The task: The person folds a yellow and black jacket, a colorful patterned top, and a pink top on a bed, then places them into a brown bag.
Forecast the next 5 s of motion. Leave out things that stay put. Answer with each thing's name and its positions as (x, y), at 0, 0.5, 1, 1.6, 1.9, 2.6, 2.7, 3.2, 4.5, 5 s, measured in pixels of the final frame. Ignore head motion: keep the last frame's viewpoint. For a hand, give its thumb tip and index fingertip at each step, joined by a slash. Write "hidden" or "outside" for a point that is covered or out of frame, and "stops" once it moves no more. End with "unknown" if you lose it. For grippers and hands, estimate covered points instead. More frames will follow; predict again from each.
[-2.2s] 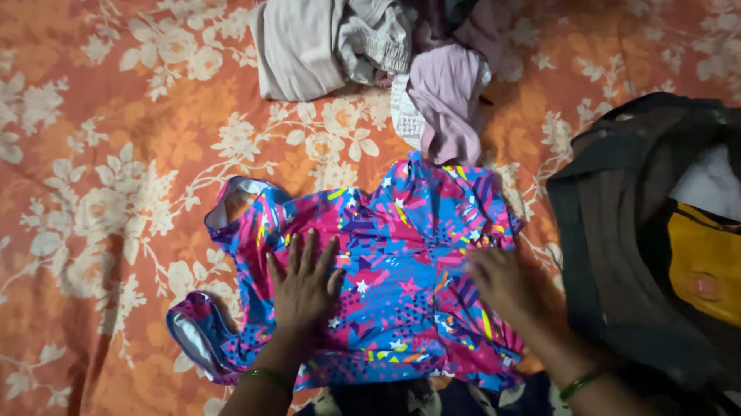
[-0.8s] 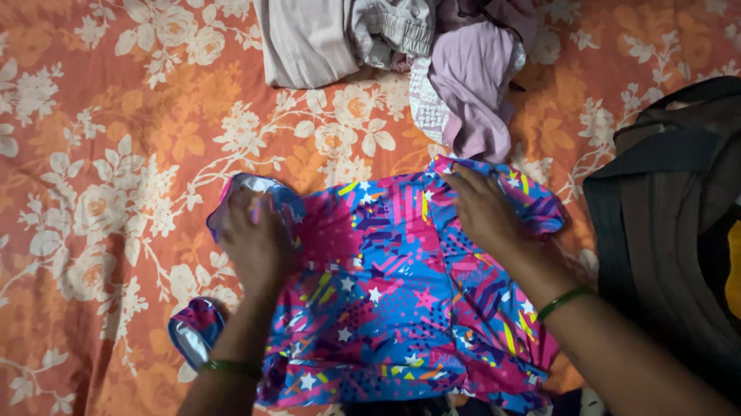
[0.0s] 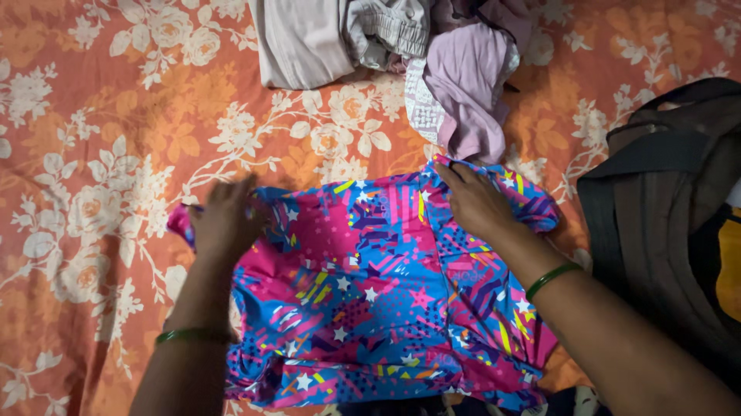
blue and pink patterned top: (376, 287) (376, 284) (373, 289) (373, 317) (372, 289) (380, 256) (369, 255) (378, 255) stops
left hand: (252, 214)/(241, 192) (278, 364)/(272, 334) (273, 376)/(273, 350) (249, 415)/(254, 390) (240, 350)/(236, 329) (375, 257)/(358, 225) (394, 264)/(379, 230) (394, 268)/(380, 230) (404, 267)/(391, 230) (404, 266)/(391, 228)
right hand: (455, 198)/(444, 164) (460, 313)/(469, 298) (491, 382)/(494, 367) outside/(507, 395) (504, 303)/(499, 293) (412, 259)/(414, 226) (409, 279)/(407, 243) (464, 180)/(449, 165) (539, 244)/(551, 233) (525, 206)/(538, 196)

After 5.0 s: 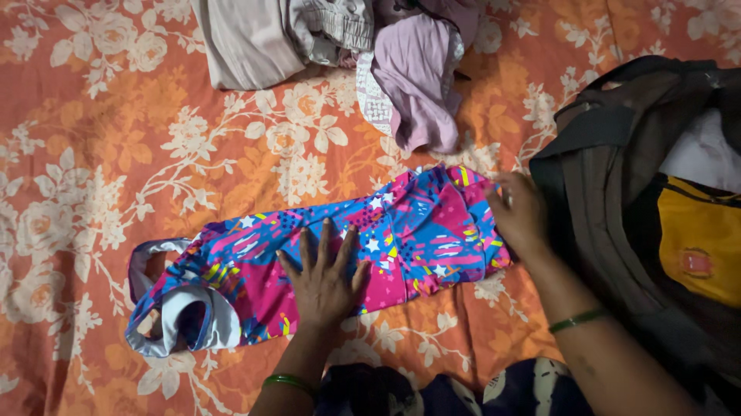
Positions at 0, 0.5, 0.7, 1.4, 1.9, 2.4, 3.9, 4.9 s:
blue and pink patterned top: (342, 257) (340, 255) (341, 258) (341, 258) (336, 260) (337, 258) (323, 271) (323, 274)
left hand: (367, 263)/(351, 226) (368, 262)/(349, 232) (368, 261)/(347, 238) (369, 261)/(353, 224) (369, 262)/(352, 225) (369, 264)/(352, 227) (85, 330)/(69, 326) (165, 281)/(163, 267)
right hand: (482, 193)/(494, 183) (420, 260)/(423, 252) (421, 298)/(423, 291) (463, 174)/(467, 170) (420, 191)/(427, 176) (381, 231)/(385, 187) (365, 278)/(367, 234) (305, 262)/(315, 234)

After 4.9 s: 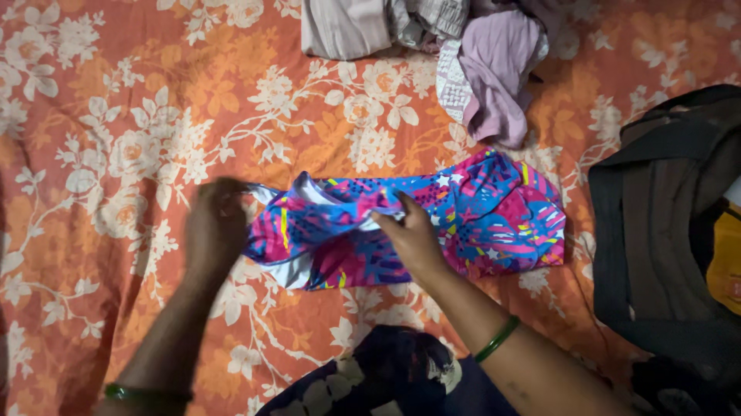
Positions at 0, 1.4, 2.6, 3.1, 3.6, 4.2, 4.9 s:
blue and pink patterned top: (388, 229) (382, 231) (367, 230) (365, 232) (368, 228) (368, 227) (369, 235)
left hand: (250, 203)/(250, 191) (153, 266)/(147, 271) (141, 248)/(137, 246) (324, 272)/(317, 259) (274, 190)/(255, 183) (329, 294)/(333, 270) (336, 227)/(313, 199)
right hand: (371, 215)/(381, 193) (400, 228)/(403, 216) (363, 278)/(364, 235) (375, 241)/(373, 218) (378, 252)/(377, 234) (406, 280)/(408, 266) (402, 231)/(411, 192)

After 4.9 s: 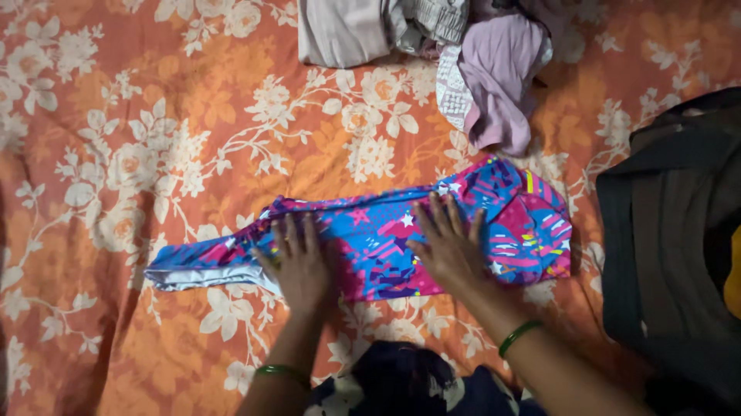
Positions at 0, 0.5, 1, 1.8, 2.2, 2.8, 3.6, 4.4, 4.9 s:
blue and pink patterned top: (373, 245) (377, 243) (387, 237) (440, 232) (452, 227) (466, 225) (470, 220) stops
left hand: (339, 237)/(315, 209) (357, 233)/(337, 201) (206, 248)/(151, 276) (378, 205)/(371, 199) (394, 234)/(390, 224) (395, 236)/(369, 215) (432, 258)/(428, 250) (428, 246)/(422, 241) (442, 270)/(441, 257)
right hand: (407, 240)/(416, 200) (404, 236)/(413, 196) (357, 262)/(365, 220) (385, 196)/(374, 193) (498, 199)/(487, 196) (552, 199)/(541, 196) (475, 261)/(470, 255) (465, 244)/(476, 234) (481, 254)/(476, 242)

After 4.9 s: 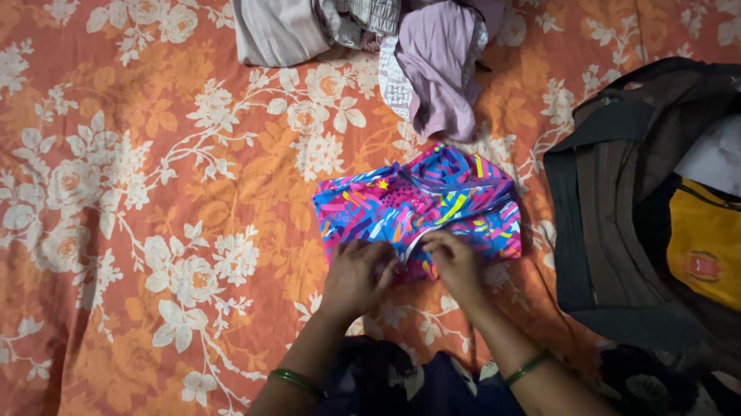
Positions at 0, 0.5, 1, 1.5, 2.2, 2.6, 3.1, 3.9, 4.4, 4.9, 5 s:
blue and pink patterned top: (417, 214) (414, 214) (416, 213) (418, 210) (416, 219) (421, 219) (423, 216) (474, 208) (475, 206) (468, 213) (468, 212)
left hand: (391, 266)/(390, 253) (390, 266)/(397, 248) (410, 231)/(397, 189) (404, 223)/(387, 186) (348, 223)/(315, 223) (348, 228)/(328, 233) (360, 212)/(343, 209) (432, 200)/(423, 199) (467, 237)/(441, 209) (439, 280)/(426, 274) (424, 228)/(408, 235)
right hand: (432, 247)/(427, 235) (461, 217)/(462, 215) (415, 222)/(431, 184) (414, 202)/(434, 161) (489, 185)/(521, 161) (431, 191)/(443, 160) (446, 182)/(442, 165) (514, 186)/(500, 176) stops

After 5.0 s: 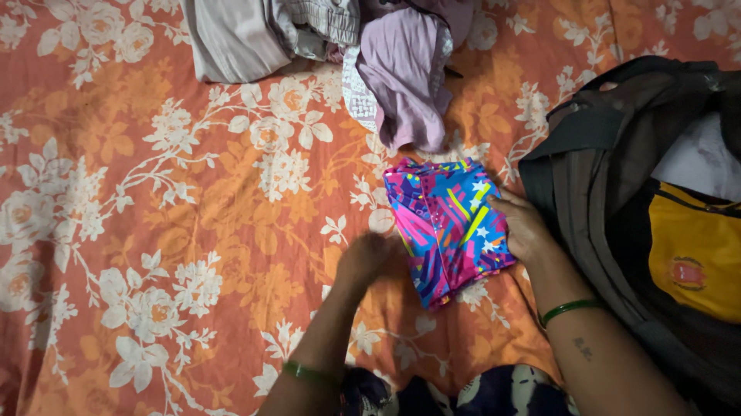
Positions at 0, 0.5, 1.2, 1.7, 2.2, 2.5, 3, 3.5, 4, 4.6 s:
blue and pink patterned top: (447, 229) (439, 229) (429, 223) (442, 226) (462, 245) (490, 237) outside (691, 217) (676, 214) (739, 227)
left hand: (401, 246)/(387, 253) (428, 245)/(400, 241) (409, 218)/(383, 209) (415, 177)/(412, 169) (435, 200)/(442, 197) (458, 180)/(472, 174) outside (705, 164)/(652, 139) (647, 205)/(610, 193) (729, 220)/(695, 217)
right hand: (490, 198)/(481, 187) (404, 179)/(411, 169) (438, 178)/(444, 148) (463, 198)/(498, 162) (487, 224)/(478, 196) (519, 219)/(507, 194) outside outside/(730, 193) (714, 204)/(700, 193) outside

